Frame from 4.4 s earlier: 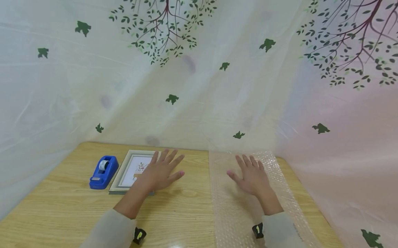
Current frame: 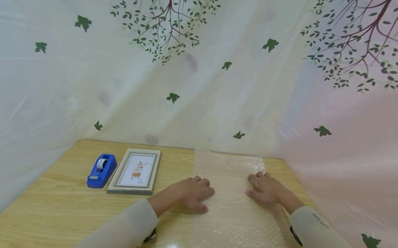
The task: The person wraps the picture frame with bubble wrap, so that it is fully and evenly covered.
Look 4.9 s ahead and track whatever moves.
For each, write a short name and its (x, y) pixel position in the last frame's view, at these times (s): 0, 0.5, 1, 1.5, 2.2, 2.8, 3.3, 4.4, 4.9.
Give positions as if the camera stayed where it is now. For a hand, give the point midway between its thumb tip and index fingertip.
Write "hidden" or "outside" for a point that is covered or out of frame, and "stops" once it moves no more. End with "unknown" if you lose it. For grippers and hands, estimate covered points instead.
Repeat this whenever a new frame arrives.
clear bubble wrap sheet: (233, 201) (224, 200) (215, 199) (210, 198) (206, 195) (208, 194) stops
left hand: (212, 201) (203, 202) (192, 201) (187, 199) (183, 194) (185, 199) (189, 205) (180, 186) (181, 191)
right hand: (248, 183) (242, 184) (235, 184) (231, 183) (227, 182) (229, 184) (230, 183) (230, 194) (232, 193)

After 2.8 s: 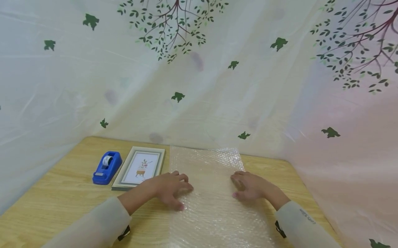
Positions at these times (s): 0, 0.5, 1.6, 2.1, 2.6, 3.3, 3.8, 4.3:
left hand: (189, 199) (193, 204) (184, 185) (185, 190) (182, 185) (151, 157) (140, 153) (138, 153)
right hand: (233, 184) (234, 183) (234, 194) stops

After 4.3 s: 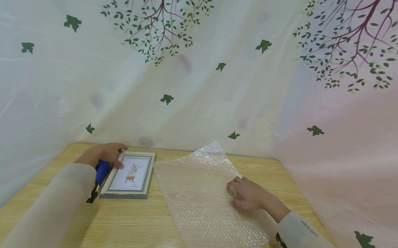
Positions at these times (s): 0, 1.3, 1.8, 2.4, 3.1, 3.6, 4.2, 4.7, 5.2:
picture frame with plant print: (130, 174) (131, 174) (131, 174) (130, 172) (127, 172) (124, 170) (128, 157) (145, 154) (168, 156)
left hand: (126, 158) (127, 158) (126, 159) (128, 150) (122, 145) (117, 140) (115, 126) (129, 124) (153, 127)

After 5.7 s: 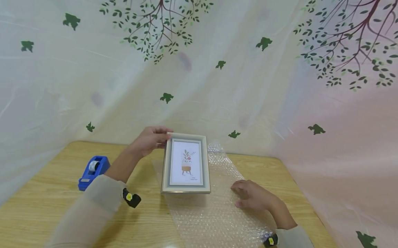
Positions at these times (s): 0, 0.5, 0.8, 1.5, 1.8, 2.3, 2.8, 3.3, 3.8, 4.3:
picture frame with plant print: (187, 163) (200, 173) (204, 178) (210, 186) (211, 188) (212, 191) stops
left hand: (172, 135) (187, 145) (192, 150) (199, 158) (200, 160) (201, 164) (201, 165) (201, 166) (200, 168) (201, 170)

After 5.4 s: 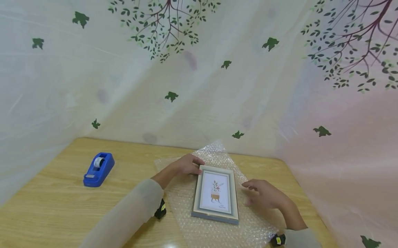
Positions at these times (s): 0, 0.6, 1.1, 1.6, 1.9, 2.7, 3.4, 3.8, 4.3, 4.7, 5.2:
clear bubble wrap sheet: (213, 196) (213, 196) (213, 196) (213, 197) (212, 197) (206, 195) (204, 195) stops
right hand: (245, 193) (263, 193) (269, 201) (268, 196) (261, 192) (232, 180) (214, 186) (211, 189) (207, 192) (205, 195) (204, 197)

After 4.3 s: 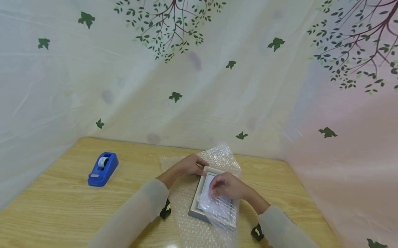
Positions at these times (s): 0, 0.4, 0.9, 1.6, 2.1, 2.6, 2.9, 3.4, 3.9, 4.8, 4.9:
left hand: (208, 170) (208, 170) (208, 170) (208, 170) (208, 170) (208, 170) (208, 170) (208, 170) (198, 163) (172, 156) (173, 156)
right hand: (211, 193) (209, 196) (208, 198) (207, 197) (206, 197) (210, 199) (212, 203) (212, 206) (214, 205) (218, 208) (218, 207)

